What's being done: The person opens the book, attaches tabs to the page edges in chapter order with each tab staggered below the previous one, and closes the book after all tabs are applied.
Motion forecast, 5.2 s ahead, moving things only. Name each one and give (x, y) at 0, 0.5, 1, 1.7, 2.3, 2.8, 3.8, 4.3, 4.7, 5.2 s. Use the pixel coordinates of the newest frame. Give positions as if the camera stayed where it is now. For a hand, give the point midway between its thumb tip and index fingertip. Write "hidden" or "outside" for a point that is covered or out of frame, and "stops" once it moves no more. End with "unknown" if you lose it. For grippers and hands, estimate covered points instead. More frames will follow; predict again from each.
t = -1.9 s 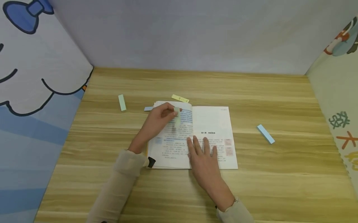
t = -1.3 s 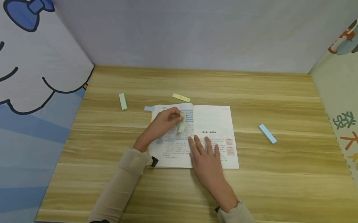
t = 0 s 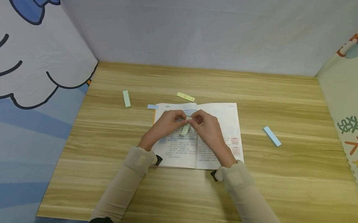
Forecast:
pale green sticky tab with writing: (186, 126) (187, 127) (199, 127) (224, 132) (230, 135) (234, 133) (238, 131) stops
left hand: (186, 121) (186, 122) (186, 122) (186, 121) (190, 123) (193, 122) (199, 125) stops
right hand: (188, 119) (186, 119) (199, 120) (225, 128) (230, 131) (233, 129) (237, 128) stops

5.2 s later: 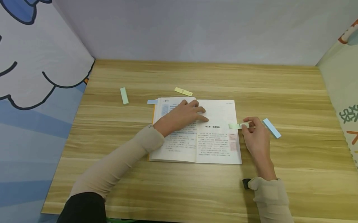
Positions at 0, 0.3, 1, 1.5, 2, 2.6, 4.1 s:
right hand: (238, 122) (237, 123) (235, 122) (235, 122) (233, 124) stops

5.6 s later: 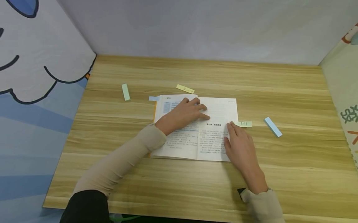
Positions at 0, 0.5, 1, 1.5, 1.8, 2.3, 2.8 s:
right hand: (222, 130) (221, 130) (220, 131) (220, 132) (222, 127) (220, 131) (216, 140)

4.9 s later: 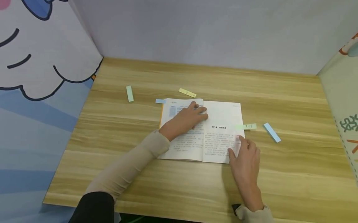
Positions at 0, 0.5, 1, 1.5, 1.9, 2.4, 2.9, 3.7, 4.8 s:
pale green sticky tab with writing: (246, 127) (247, 125) (241, 123) (240, 114) (234, 111) (220, 107) (182, 109) (166, 117) (164, 124)
left hand: (197, 120) (198, 121) (198, 120) (197, 120) (198, 121) (194, 119) (178, 132) (158, 138) (177, 142)
right hand: (231, 142) (231, 140) (229, 138) (233, 132) (212, 142) (203, 146) (196, 146) (188, 149) (188, 157)

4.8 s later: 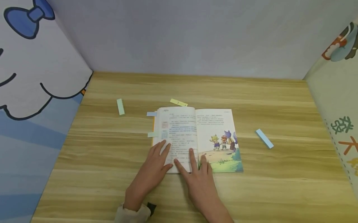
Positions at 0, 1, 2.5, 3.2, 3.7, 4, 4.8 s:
right hand: (181, 168) (214, 151) (226, 153) (227, 153) (228, 151) (227, 150) (203, 151)

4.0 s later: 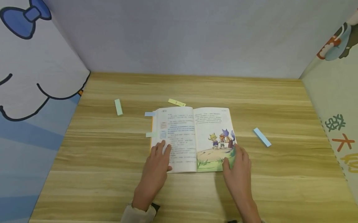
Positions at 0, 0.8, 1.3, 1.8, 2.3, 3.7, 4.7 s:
left hand: (169, 153) (169, 154) (166, 154) (155, 154) (147, 150) (177, 154) (183, 154)
right hand: (225, 149) (201, 150) (186, 161) (183, 163) (183, 163) (196, 157) (226, 151)

